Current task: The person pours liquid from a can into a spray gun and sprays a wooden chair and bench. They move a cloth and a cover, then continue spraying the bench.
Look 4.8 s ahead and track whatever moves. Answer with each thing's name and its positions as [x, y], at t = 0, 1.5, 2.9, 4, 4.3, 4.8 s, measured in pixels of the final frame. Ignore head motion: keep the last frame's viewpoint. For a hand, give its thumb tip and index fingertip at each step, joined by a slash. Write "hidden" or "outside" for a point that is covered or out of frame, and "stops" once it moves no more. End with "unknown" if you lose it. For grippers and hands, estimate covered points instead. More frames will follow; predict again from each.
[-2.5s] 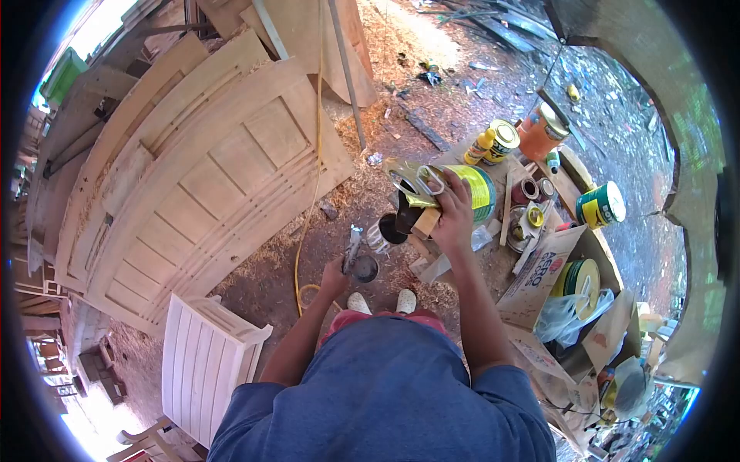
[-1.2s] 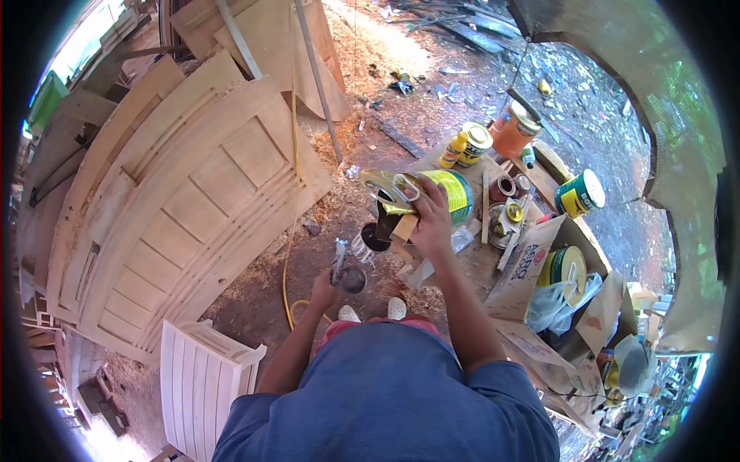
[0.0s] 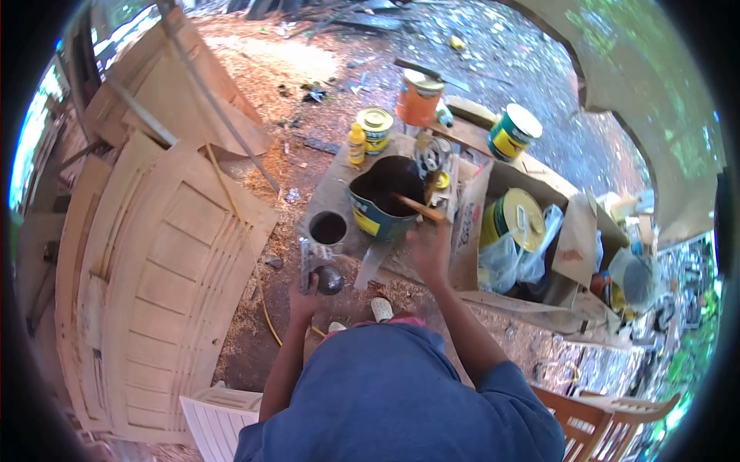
metal spray gun: [312, 251] [252, 301] outside outside outside hidden
round spray cup lid: [328, 281] [297, 296] outside hidden hidden hidden
yellow air hose: [271, 323] [230, 384] outside outside outside outside
left hand: [316, 275]/[315, 278] [264, 329]/[262, 321] outside outside outside unknown
right hand: [417, 233]/[436, 215] [296, 278]/[282, 283] outside unknown

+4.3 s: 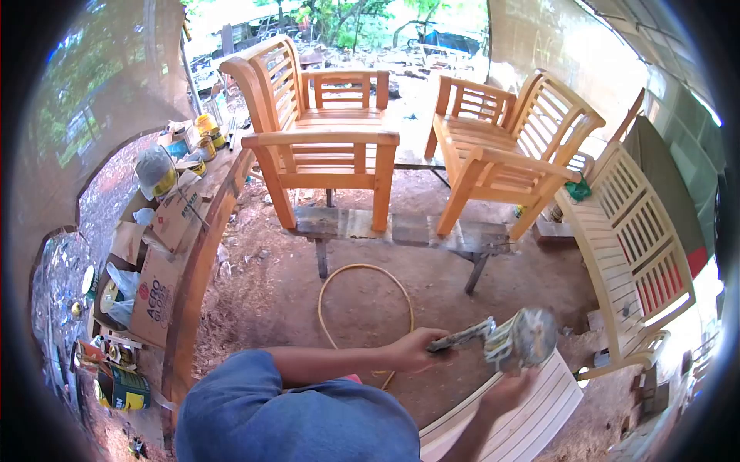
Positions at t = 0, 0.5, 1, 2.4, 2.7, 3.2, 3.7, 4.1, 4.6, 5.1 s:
metal spray gun: [486, 335] [495, 246] [442, 103] [377, 32] [389, 41] [346, 43] [380, 47] [376, 39] [332, 40] [406, 20]
round spray cup lid: [534, 336] [558, 227] [486, 72] [378, 12] [392, 26] [344, 28] [379, 31] [376, 24] [331, 26] outside
yellow air hose: [364, 266] [342, 250] [370, 186] [330, 177] [332, 144] [335, 108] [335, 106] [326, 97] [317, 96] [324, 129]
left hand: [452, 361]/[455, 354] [446, 296]/[473, 267] [384, 185]/[377, 175] [261, 238]/[257, 246] [275, 193]/[265, 203] [292, 136]/[290, 143] [305, 127]/[300, 134] [303, 122]/[301, 129] [300, 134]/[297, 141] [278, 167]/[271, 181]
right hand: [533, 373]/[535, 352] [459, 272]/[464, 264] [413, 106]/[436, 109] [370, 44]/[369, 50] [385, 52]/[384, 57] [343, 52]/[345, 56] [376, 55]/[381, 58] [373, 54]/[375, 52] [330, 48]/[330, 52] [408, 28]/[408, 32]

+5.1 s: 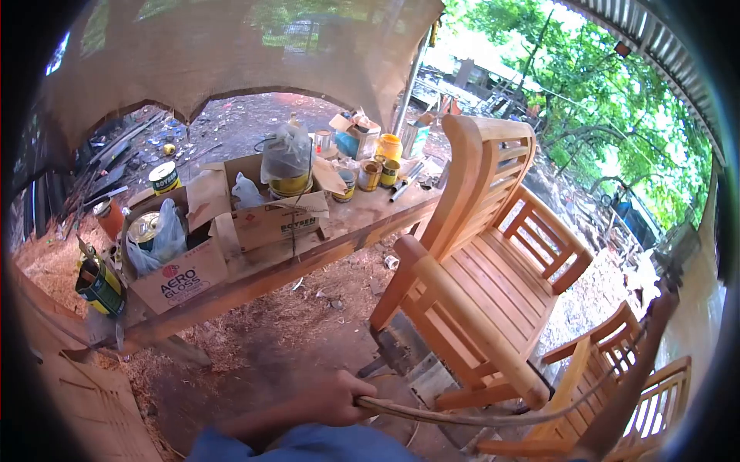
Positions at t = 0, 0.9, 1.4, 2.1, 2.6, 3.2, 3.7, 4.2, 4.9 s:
metal spray gun: [672, 263] hidden hidden hidden hidden hidden hidden [695, 319] [684, 282]
yellow air hose: [486, 420] hidden hidden outside outside outside [611, 423] [626, 383] [624, 336]
left hand: [385, 409]/[361, 409] outside outside outside outside unknown

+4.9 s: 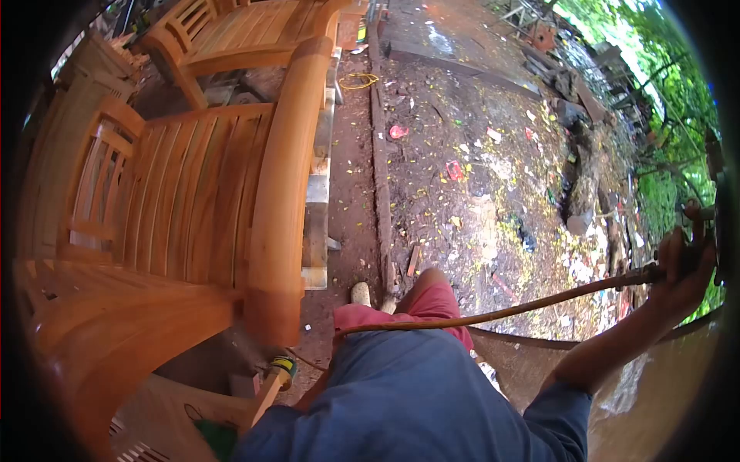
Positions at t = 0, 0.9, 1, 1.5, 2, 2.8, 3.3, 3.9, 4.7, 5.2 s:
metal spray gun: [705, 225] [568, 5] outside outside [427, 59] [424, 62] [409, 83] [415, 62] [389, 26] [377, 39]
round spray cup lid: hidden hidden hidden outside [432, 39] [431, 46] [412, 66] [419, 44] [400, 13] [383, 28]
yellow air hose: [486, 318] [449, 183] [459, 171] [440, 170] [407, 211] [413, 217] [410, 217] [414, 204] [353, 143] [356, 134]
left hand: [299, 355]/[302, 366] [339, 235]/[354, 245] [343, 212]/[352, 222] [333, 216]/[341, 229] [342, 258]/[346, 263] [415, 270]/[428, 271] [413, 274]/[423, 277] [409, 249]/[419, 249] [366, 196]/[373, 196] [365, 170]/[371, 172]
right hand: [712, 246]/[690, 202] [578, 22]/[553, 17] [573, 4]/[549, 2] [508, 13]/[499, 15] [430, 69]/[426, 77] [426, 70]/[425, 78] [408, 91]/[410, 98] [417, 70]/[418, 77] [385, 31]/[385, 37] [373, 43]/[374, 48]

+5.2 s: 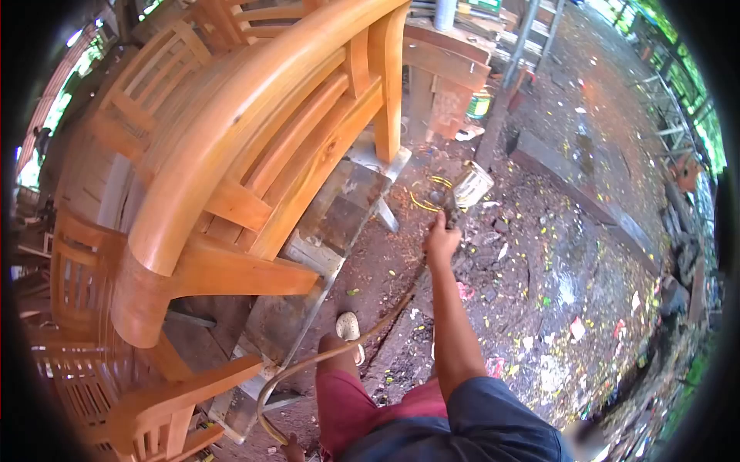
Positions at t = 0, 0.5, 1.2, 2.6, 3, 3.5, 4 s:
metal spray gun: [456, 201] [612, 142] [514, 158] hidden [121, 26] outside [120, 24]
round spray cup lid: [482, 174] [635, 110] [519, 131] hidden [104, 14] outside [99, 17]
yellow air hose: [341, 349] [423, 380] [458, 331] [143, 205] [145, 220] [154, 185] [171, 215]
left hand: [290, 431]/[295, 436] [344, 438]/[342, 442] [377, 433]/[387, 443] outside outside [170, 451]/outside outside
right hand: [440, 210]/[437, 222] [614, 167]/[598, 184] [512, 173]/[513, 182] unknown

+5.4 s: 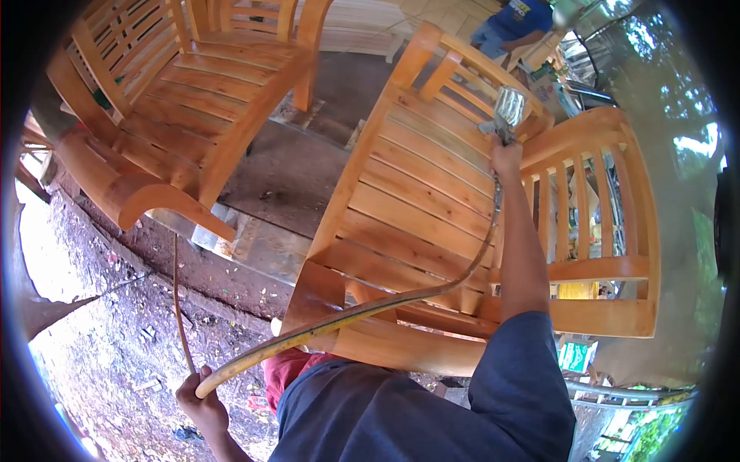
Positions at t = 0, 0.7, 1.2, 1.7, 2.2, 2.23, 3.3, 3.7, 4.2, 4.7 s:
metal spray gun: [504, 122] [521, 154] [510, 153] [553, 215] [494, 190] [490, 189] [501, 274] [515, 311] [545, 349] [489, 340]
round spray cup lid: [512, 94] [535, 123] [520, 119] [567, 184] [512, 136] [507, 135] [533, 219] [545, 259] [575, 304] [535, 258]
yellow air hose: [358, 311] [346, 344] [314, 358] [305, 374] [283, 415] [283, 417] [276, 452] outside outside outside
left hand: [201, 365]/[210, 393] [178, 372]/[188, 392] [150, 376]/[161, 389] [156, 381]/[159, 403] [130, 389]/[139, 405] [131, 389]/[140, 406] [121, 375]/[131, 397] [137, 377]/[139, 400] [158, 370]/[155, 388] [159, 367]/[158, 383]
right hand: [493, 134]/[495, 143] [509, 166]/[511, 181] [496, 170]/[498, 177] [539, 225]/[541, 232] [482, 208]/[482, 219] [481, 211]/[481, 222] [487, 297]/[484, 307] [501, 332]/[497, 347] [530, 367]/[525, 380] [485, 367]/[480, 370]

